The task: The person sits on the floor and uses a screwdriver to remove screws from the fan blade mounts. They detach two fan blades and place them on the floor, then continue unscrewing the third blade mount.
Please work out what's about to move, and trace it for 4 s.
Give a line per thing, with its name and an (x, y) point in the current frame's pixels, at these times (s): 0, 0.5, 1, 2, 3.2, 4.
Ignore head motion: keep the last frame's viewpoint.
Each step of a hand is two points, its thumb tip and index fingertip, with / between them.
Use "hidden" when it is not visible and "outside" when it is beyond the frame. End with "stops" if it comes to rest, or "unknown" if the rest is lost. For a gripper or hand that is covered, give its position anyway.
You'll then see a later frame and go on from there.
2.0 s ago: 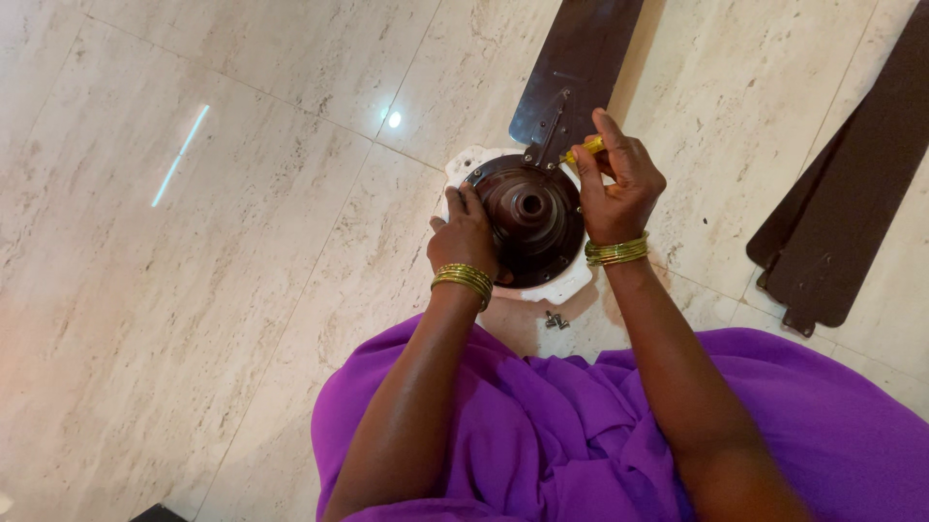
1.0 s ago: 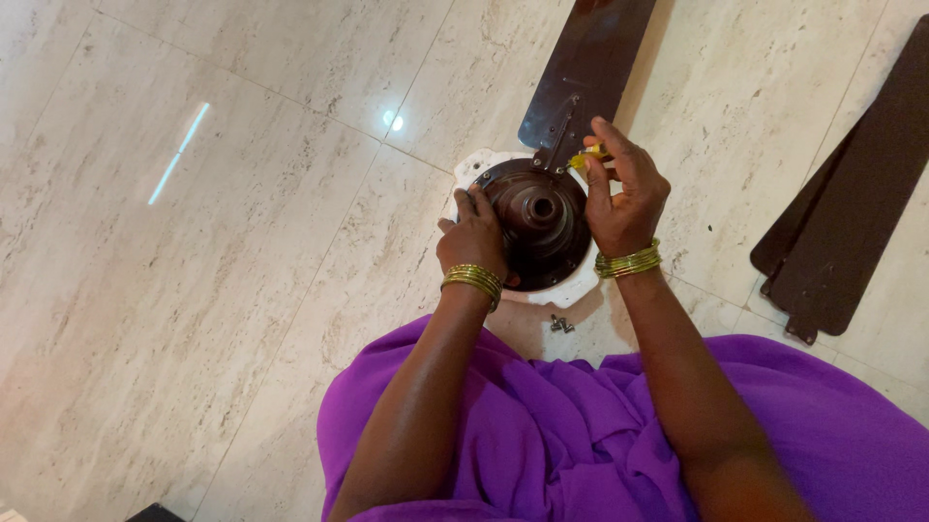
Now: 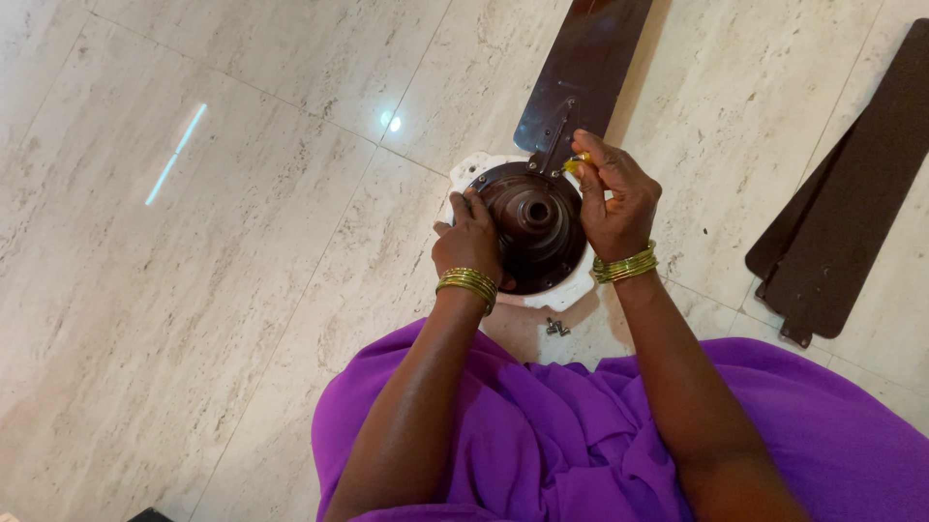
right hand: (582, 160)/(581, 132) (572, 167)/(585, 152) (570, 165)/(573, 147) (584, 159)/(593, 139) (569, 166)/(593, 152) (579, 163)/(598, 163)

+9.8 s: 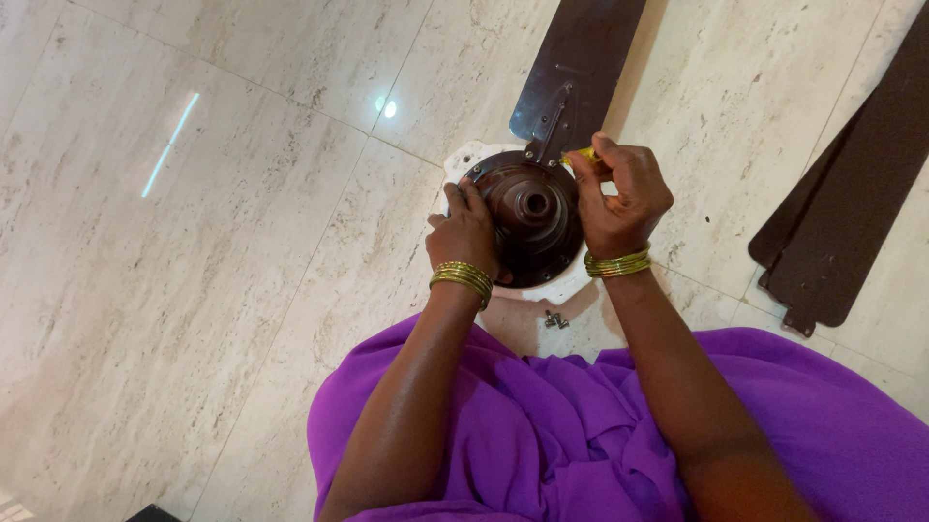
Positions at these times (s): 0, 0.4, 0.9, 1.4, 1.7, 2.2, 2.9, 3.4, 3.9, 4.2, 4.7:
right hand: (571, 153)/(593, 137) (569, 152)/(594, 139) (559, 159)/(584, 156) (559, 161)/(564, 137) (584, 144)/(593, 123) (568, 152)/(590, 148) (567, 154)/(578, 120) (572, 147)/(585, 143) (556, 145)/(566, 139) (555, 151)/(560, 137) (575, 138)/(581, 113)

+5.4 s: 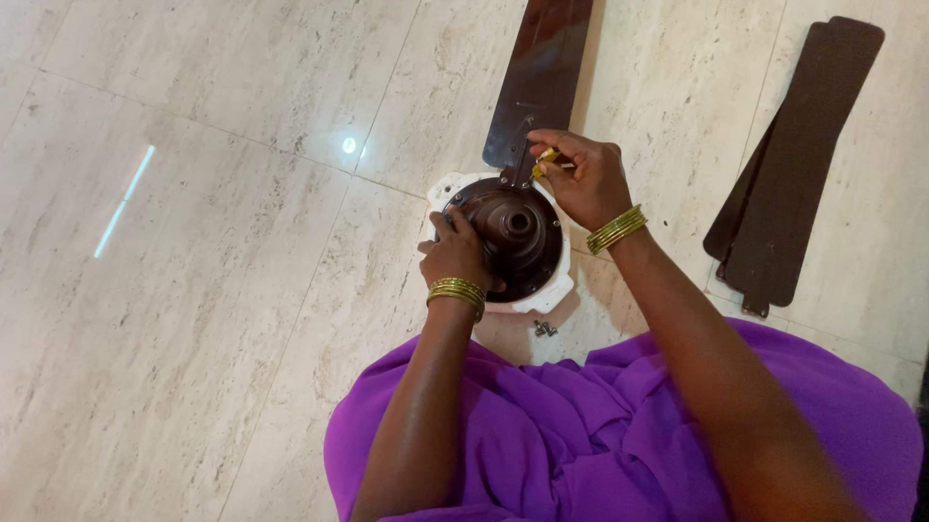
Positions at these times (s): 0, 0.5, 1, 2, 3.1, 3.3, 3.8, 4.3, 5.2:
right hand: (538, 164)/(530, 133) (529, 156)/(548, 149) (538, 168)/(542, 154) (541, 160)/(551, 145) (538, 160)/(548, 149) (541, 162)/(538, 140) (541, 154)/(550, 138) (545, 164)/(545, 134) (558, 168)/(558, 144)

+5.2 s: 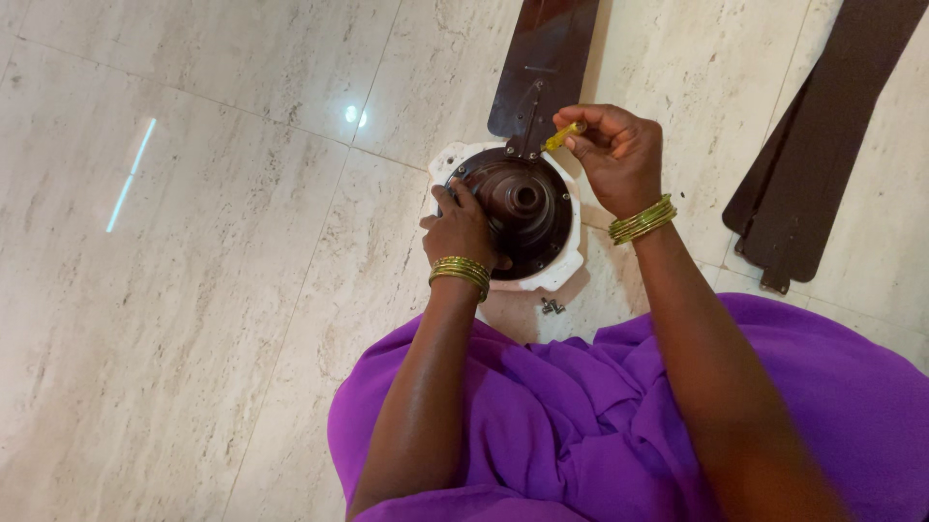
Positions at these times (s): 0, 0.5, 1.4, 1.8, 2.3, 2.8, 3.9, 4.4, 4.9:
right hand: (565, 136)/(565, 110) (560, 118)/(576, 87) (574, 120)/(576, 95) (573, 125)/(578, 106) (561, 123)/(574, 108) (569, 128)/(588, 110) (567, 129)/(580, 115) (578, 144)/(596, 127) (581, 147)/(601, 133)

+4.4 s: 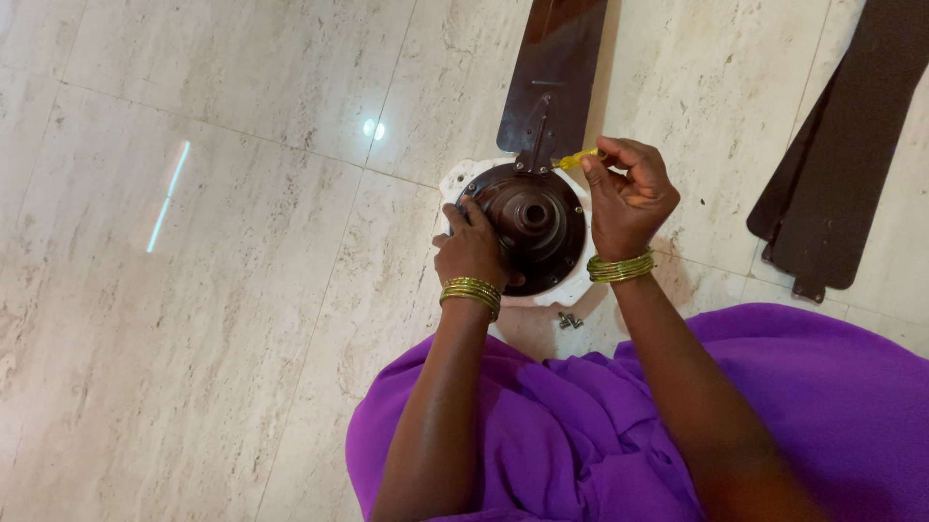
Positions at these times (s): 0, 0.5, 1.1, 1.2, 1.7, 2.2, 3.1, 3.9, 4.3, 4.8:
yellow screwdriver: (576, 158) (583, 159) (588, 162) (584, 164) (584, 162) (579, 155) (583, 154) (616, 149) (580, 171) (574, 176)
right hand: (586, 157)/(604, 139) (589, 160)/(610, 145) (607, 159)/(631, 137) (596, 160)/(617, 145) (594, 157)/(604, 134) (582, 151)/(608, 130) (594, 149)/(612, 126) (641, 137)/(658, 114) (554, 167)/(571, 156) (539, 177)/(558, 175)

